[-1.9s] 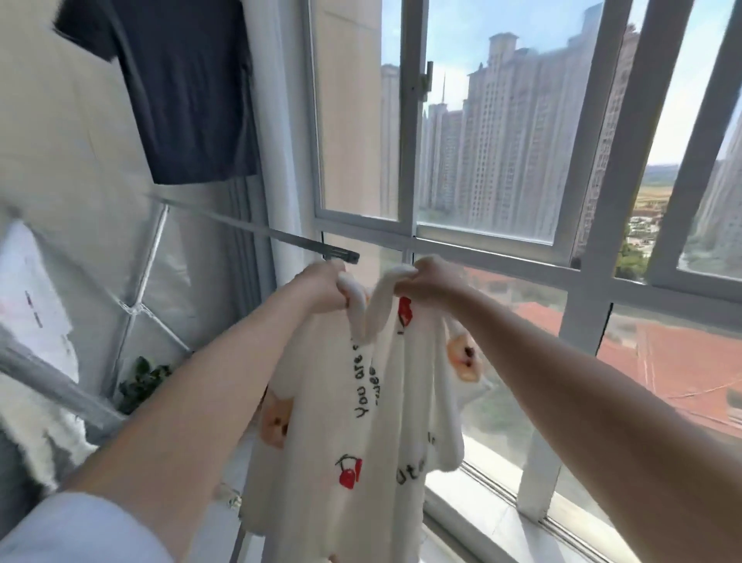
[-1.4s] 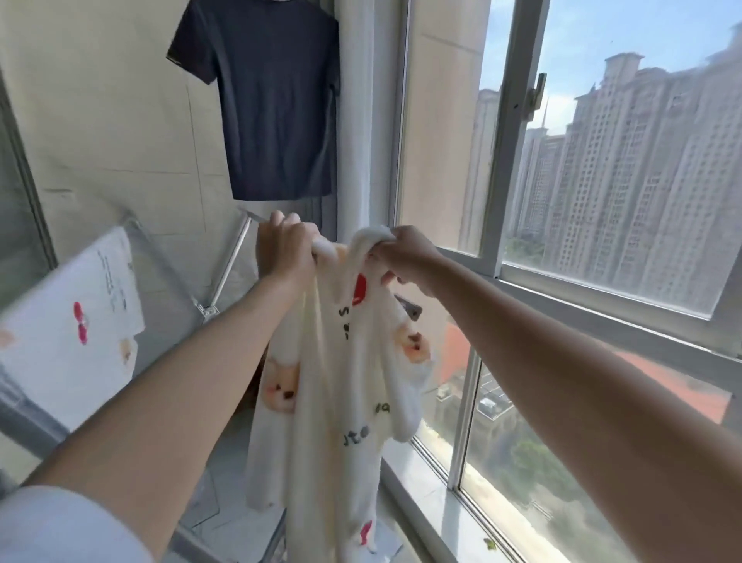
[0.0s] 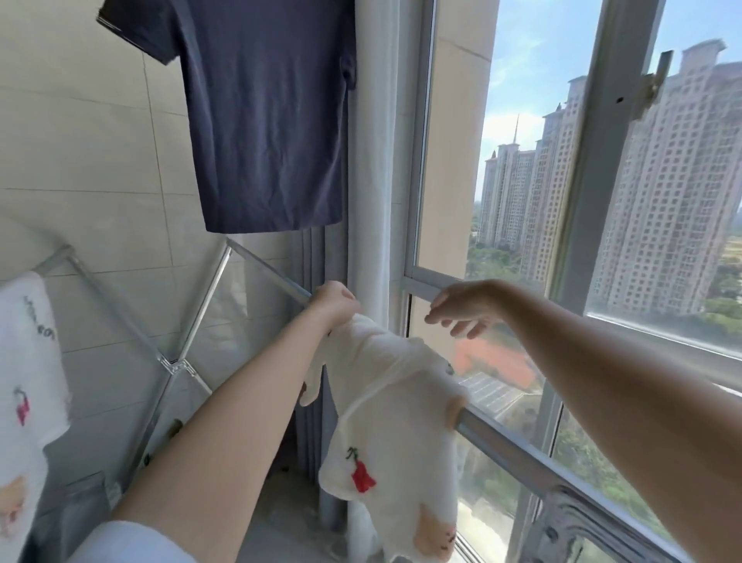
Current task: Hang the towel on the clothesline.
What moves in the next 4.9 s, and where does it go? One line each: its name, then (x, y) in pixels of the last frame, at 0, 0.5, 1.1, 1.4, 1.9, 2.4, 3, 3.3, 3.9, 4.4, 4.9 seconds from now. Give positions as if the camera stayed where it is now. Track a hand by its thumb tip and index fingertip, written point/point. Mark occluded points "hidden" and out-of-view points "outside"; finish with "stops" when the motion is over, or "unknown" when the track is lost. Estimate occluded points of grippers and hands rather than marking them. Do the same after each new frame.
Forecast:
white towel with bear and cherry print: (388, 412) (379, 445) (392, 403) (380, 396) (354, 394) (365, 382) (356, 374) (354, 382) (332, 365) (341, 366) (358, 374)
left hand: (347, 308)/(351, 316) (315, 372)/(318, 372) (334, 310)/(299, 294) (331, 318)/(331, 335) (308, 298)/(312, 288) (278, 285)/(278, 302) (290, 279)/(284, 259) (296, 311)/(289, 300) (282, 268)/(279, 278) (283, 277)/(287, 279) (289, 280)/(279, 276)
right hand: (427, 320)/(435, 316) (343, 338)/(346, 316) (392, 266)/(381, 273) (383, 275)/(404, 263) (321, 278)/(326, 279) (357, 260)/(347, 267) (312, 279)/(327, 256) (307, 304)/(314, 301) (299, 281)/(299, 289) (296, 286)/(297, 291) (311, 304)/(313, 306)

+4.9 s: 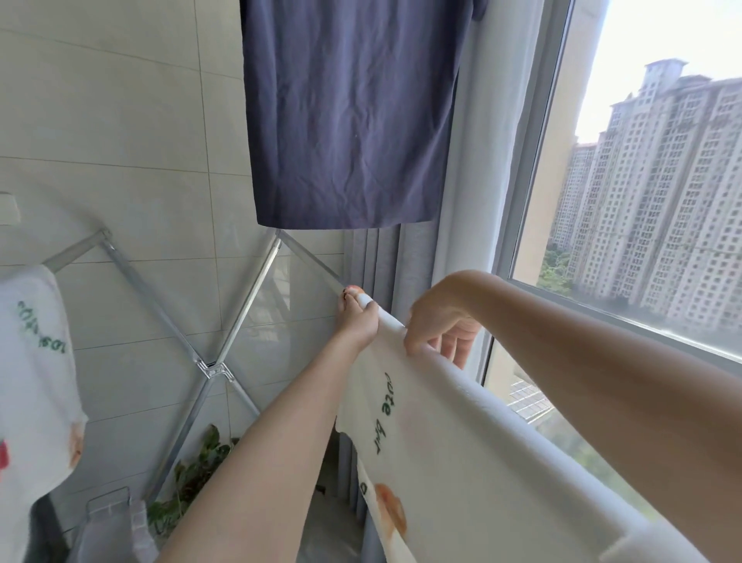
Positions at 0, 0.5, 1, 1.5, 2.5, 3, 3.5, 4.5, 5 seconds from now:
white towel with bear and cherry print: (487, 482) (515, 520) (532, 522) (520, 520) outside (493, 502) (437, 445) (474, 490) outside
left hand: (370, 304)/(353, 294) (407, 319)/(385, 321) (394, 316)/(382, 326) (358, 338)/(357, 345) (418, 325)/(383, 310) (400, 325)/(375, 310) (364, 298)/(346, 292) (486, 358)/(464, 377) (460, 358)/(459, 360)
right hand: (417, 357)/(412, 354) (401, 349)/(416, 344) (433, 374)/(447, 375) (415, 334)/(409, 333) (461, 407)/(464, 378) (417, 373)/(420, 343) (374, 333)/(386, 315) (524, 402)/(489, 380) outside

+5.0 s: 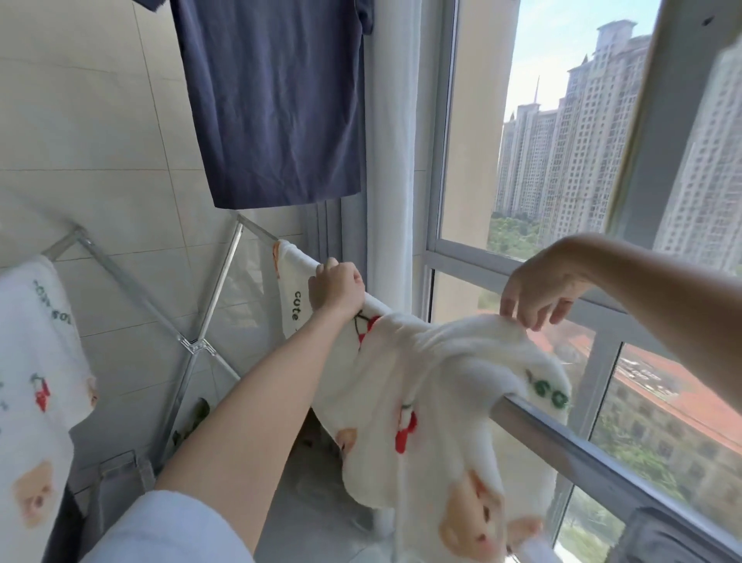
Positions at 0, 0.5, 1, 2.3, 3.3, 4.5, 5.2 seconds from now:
white towel with bear and cherry print: (412, 395) (407, 417) (415, 412) (434, 491) (457, 473) (426, 440) (364, 361)
left hand: (352, 276)/(357, 280) (425, 318)/(423, 327) (358, 338)/(367, 350) (507, 366)/(485, 373) (518, 367)/(501, 379) (421, 341)/(425, 346) (317, 264)/(326, 256)
right hand: (532, 324)/(506, 329) (450, 381)/(425, 348) (450, 309)/(436, 294) (529, 392)/(496, 383) (667, 334)/(640, 339) (425, 366)/(438, 342) (342, 296)/(352, 286)

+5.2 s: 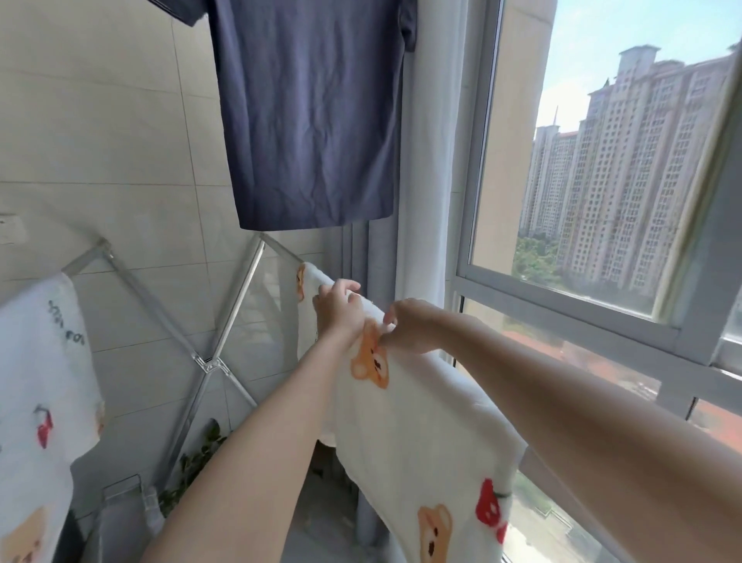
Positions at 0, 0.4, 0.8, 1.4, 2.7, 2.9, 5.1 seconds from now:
white towel with bear and cherry print: (400, 412) (389, 406) (373, 387) (359, 365) (423, 433) (439, 454) (455, 482)
left hand: (348, 296)/(357, 286) (343, 290)/(351, 293) (336, 279)/(318, 269) (322, 270)/(317, 273) (398, 321)/(377, 306) (416, 322)/(391, 303) outside
right hand: (379, 339)/(388, 325) (351, 317)/(349, 299) (335, 317)/(333, 296) (340, 316)/(331, 289) (482, 446)/(469, 405) (505, 456)/(494, 418) outside

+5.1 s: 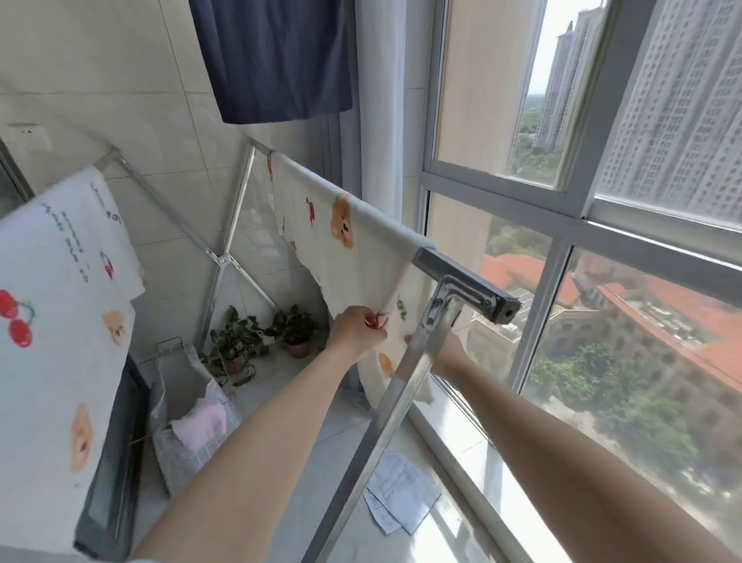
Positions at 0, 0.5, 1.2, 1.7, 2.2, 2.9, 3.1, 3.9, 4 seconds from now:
white towel with bear and cherry print: (348, 255) (343, 260) (345, 256) (322, 248) (329, 252) (345, 268) (349, 265) (347, 250) (347, 252)
left hand: (381, 330)/(372, 336) (377, 390)/(380, 386) (396, 404)/(396, 402) (399, 230)/(393, 240) (418, 244)/(417, 264) (353, 247)/(356, 251) (331, 227)/(336, 233) (316, 174)/(310, 187) (315, 174)/(299, 177)
right hand: (419, 347)/(420, 344) (423, 386)/(420, 393) (395, 419)/(398, 418) (460, 243)/(451, 243) (412, 246)/(409, 249) (418, 263)/(417, 245) (379, 214)/(387, 206) (316, 182)/(322, 181) (315, 182)/(319, 180)

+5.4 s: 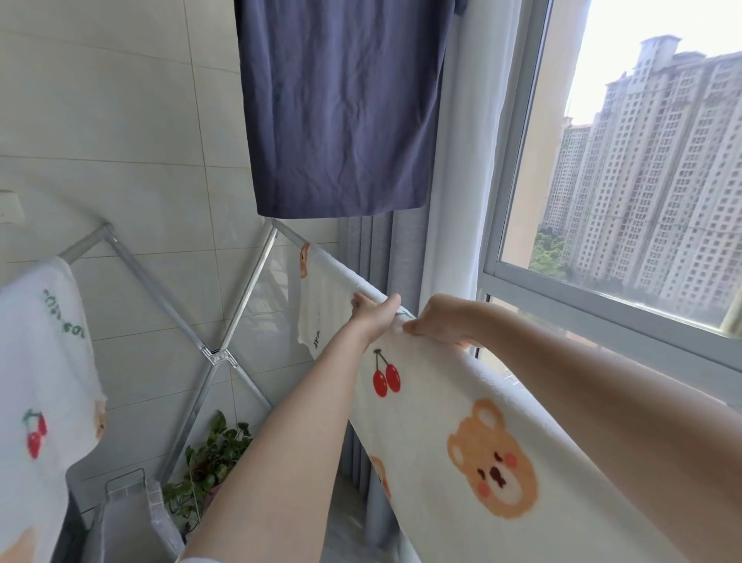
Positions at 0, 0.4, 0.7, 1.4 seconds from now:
white towel with bear and cherry print: (452, 441) (451, 445) (492, 485) hidden
left hand: (395, 298)/(353, 294) (389, 307)/(365, 301) (418, 306)/(424, 317) unknown
right hand: (402, 326)/(432, 338) (410, 361)/(412, 320) (480, 379)/(474, 366) unknown

